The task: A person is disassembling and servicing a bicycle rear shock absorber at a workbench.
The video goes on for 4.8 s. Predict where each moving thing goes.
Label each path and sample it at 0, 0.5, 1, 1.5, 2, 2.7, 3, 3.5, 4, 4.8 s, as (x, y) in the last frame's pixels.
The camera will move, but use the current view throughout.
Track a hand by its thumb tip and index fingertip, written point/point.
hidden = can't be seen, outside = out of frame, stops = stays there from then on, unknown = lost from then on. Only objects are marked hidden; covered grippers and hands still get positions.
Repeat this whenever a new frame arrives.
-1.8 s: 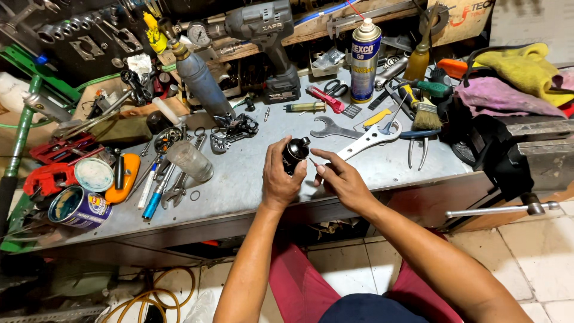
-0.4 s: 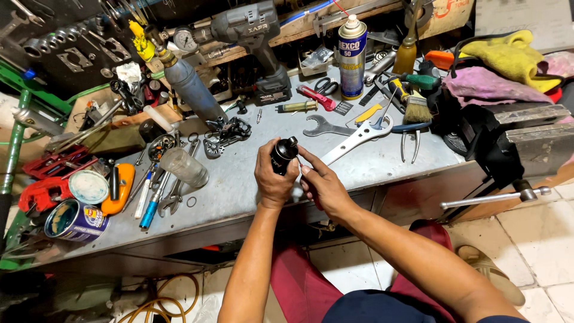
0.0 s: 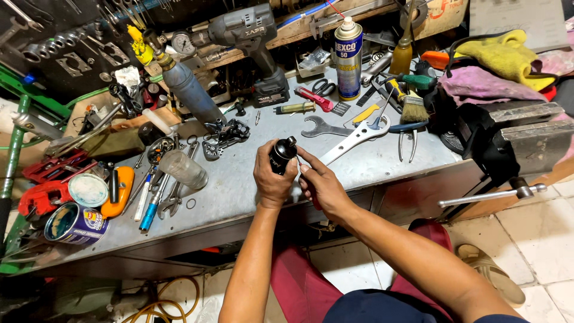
black bicycle rear shock absorber: (283, 154) (284, 158) (276, 158) (278, 156) (261, 150) (308, 153) (376, 173) (419, 179) (434, 162) (430, 151)
small red screwdriver: (310, 188) (310, 167) (315, 160) hidden hidden hidden (308, 150) stops
thin metal retaining ring: hidden hidden hidden hidden (297, 143) (293, 155) stops
bench vise with steel handle: (493, 196) (493, 196) (493, 196) (493, 196) (493, 196) (493, 196) (493, 196) (493, 196) (545, 187) (567, 183)
left hand: (294, 158)/(276, 141) (296, 163)/(281, 140) (291, 159)/(279, 137) (294, 157)/(280, 138) (277, 148)/(262, 134) (325, 184)/(341, 174) (351, 187)/(355, 167) (416, 198)/(404, 176) (425, 182)/(420, 147) (417, 173)/(421, 137)
right hand: (303, 166)/(297, 149) (307, 161)/(300, 151) (306, 162)/(306, 162) (290, 138)/(287, 137) (293, 129)/(296, 133) (326, 144)/(313, 158) (388, 161)/(365, 160) (418, 197)/(426, 186) (566, 191)/(558, 188) outside/(572, 181)

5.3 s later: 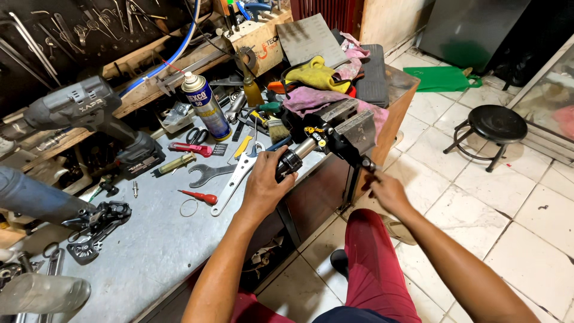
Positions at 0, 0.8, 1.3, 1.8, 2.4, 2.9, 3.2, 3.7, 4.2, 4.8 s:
black bicycle rear shock absorber: (297, 156) (296, 155) (299, 152) (299, 152) (298, 150) (293, 154) (283, 161) (278, 165) stops
bench vise with steel handle: (370, 170) (387, 155) (365, 178) (378, 161) (341, 169) (334, 175) (337, 165) stops
left hand: (295, 174)/(285, 147) (294, 175)/(286, 147) (296, 170)/(288, 143) (295, 170)/(287, 143) (294, 170)/(285, 140) (264, 157)/(270, 145) (247, 159)/(265, 146) (250, 151)/(264, 143) (245, 152)/(253, 138) (245, 153)/(251, 139)
right hand: (362, 179)/(361, 175) (378, 165)/(376, 164) (363, 192)/(361, 182) (387, 160)/(379, 151) (343, 168)/(335, 164) (354, 163)/(343, 155) (294, 168)/(279, 143) (281, 180)/(266, 154) (282, 184)/(269, 162) (282, 185)/(267, 161)

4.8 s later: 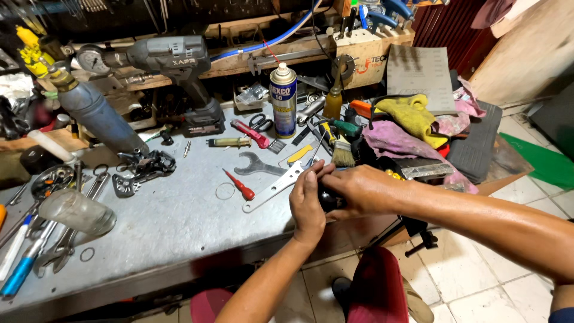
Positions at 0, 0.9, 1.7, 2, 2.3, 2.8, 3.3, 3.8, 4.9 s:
black bicycle rear shock absorber: (333, 196) (357, 190) (324, 189) (350, 188) (373, 171) (394, 167) (388, 170) (383, 172) (388, 171)
bench vise with steel handle: (421, 247) (424, 240) (395, 244) (423, 224) (438, 217) (489, 209) (415, 248) (473, 225) (418, 242)
left hand: (310, 170)/(321, 156) (341, 199)/(343, 188) (341, 169)/(343, 167) (370, 173)/(368, 176) (408, 167)/(398, 174) (420, 167)/(412, 168) (414, 164)/(409, 167) stops
right hand: (330, 216)/(325, 183) (424, 241)/(413, 253) (386, 248)/(399, 246) (372, 242)/(391, 245) (389, 232)/(402, 237) (488, 215)/(491, 215) (404, 250)/(401, 252) (464, 241)/(459, 231) (399, 237)/(399, 246)

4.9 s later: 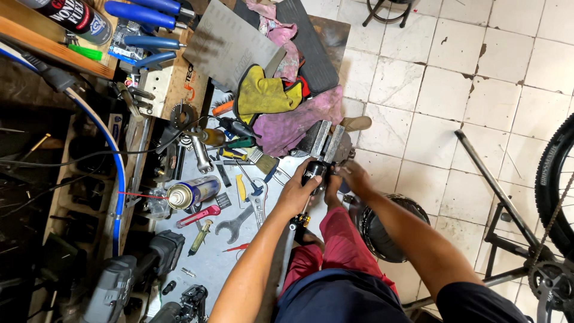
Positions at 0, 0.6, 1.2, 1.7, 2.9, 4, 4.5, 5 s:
black bicycle rear shock absorber: (309, 185) (313, 185) (312, 187) (313, 189) (313, 198) (310, 190) stops
bench vise with steel handle: (345, 161) (351, 170) (351, 170) (351, 170) (356, 162) (352, 146) stops
yellow cloth: (265, 94) (265, 94) (265, 94) (265, 94) (265, 94) (268, 92) (230, 45) (237, 65)
pink rag: (290, 125) (290, 125) (290, 125) (290, 125) (290, 125) (314, 111) (256, 30) (240, 40)
left hand: (320, 177)/(312, 161) (314, 179)/(315, 175) (326, 185)/(319, 185) (327, 187)/(318, 188) (329, 189)/(320, 191) (290, 144)/(289, 99) (251, 53)/(213, 42) (309, 167)/(305, 164)
right hand: (335, 168)/(338, 166) (345, 179)/(340, 181) (330, 187)/(332, 180) (356, 177)/(353, 169) (347, 158)/(353, 138) (318, 170)/(313, 170) (317, 176)/(311, 175) (312, 169)/(308, 178)

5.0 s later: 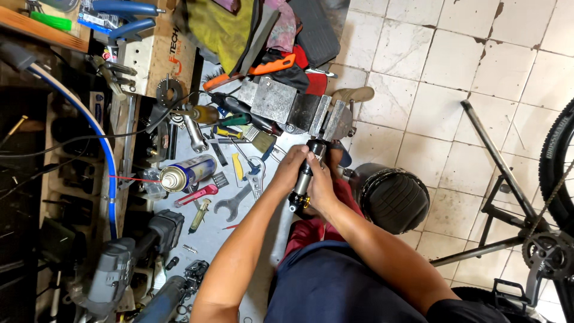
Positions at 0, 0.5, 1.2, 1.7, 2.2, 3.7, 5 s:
black bicycle rear shock absorber: (307, 172) (308, 175) (307, 174) (306, 179) (308, 170) (266, 251) (231, 274)
left hand: (306, 147)/(301, 143) (309, 152)/(312, 155) (309, 147)/(315, 147) (308, 141)/(314, 138) (303, 145)/(315, 156) (265, 249)/(269, 242) (239, 270)/(222, 273)
right hand: (309, 149)/(305, 158) (317, 147)/(306, 158) (309, 149)/(303, 160) (313, 131)/(306, 139) (344, 146)/(333, 152) (347, 228)/(344, 222) unknown

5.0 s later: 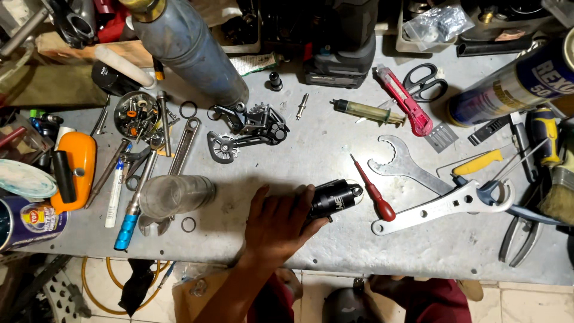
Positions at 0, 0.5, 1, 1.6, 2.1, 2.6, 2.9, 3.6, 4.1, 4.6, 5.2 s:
black bicycle rear shock absorber: (314, 203) (315, 226) (305, 226) (303, 224) (300, 215) (298, 215) (301, 223) (275, 213) (269, 215) stops
black cylindrical shock sleeve: hidden hidden hidden hidden hidden (328, 207) (352, 211) (421, 208) (356, 181) (342, 173) (342, 192)
small red screwdriver: (376, 193) (376, 193) (376, 210) (451, 178) stops
long flat silver wrench with holes: (444, 205) (444, 205) (444, 205) (474, 226) (503, 187) (485, 184) stops
grey open-ended spanner: (408, 167) (408, 167) (408, 167) (408, 167) (403, 221) outside stops
left hand: (327, 218)/(312, 186) (326, 238)/(311, 214) (322, 232)/(303, 211) (322, 233)/(299, 207) (307, 220)/(299, 206) (304, 224)/(298, 213) (305, 227)/(300, 217) (285, 223)/(272, 209) (273, 221)/(261, 208) (272, 218)/(254, 209) (280, 222)/(257, 209)

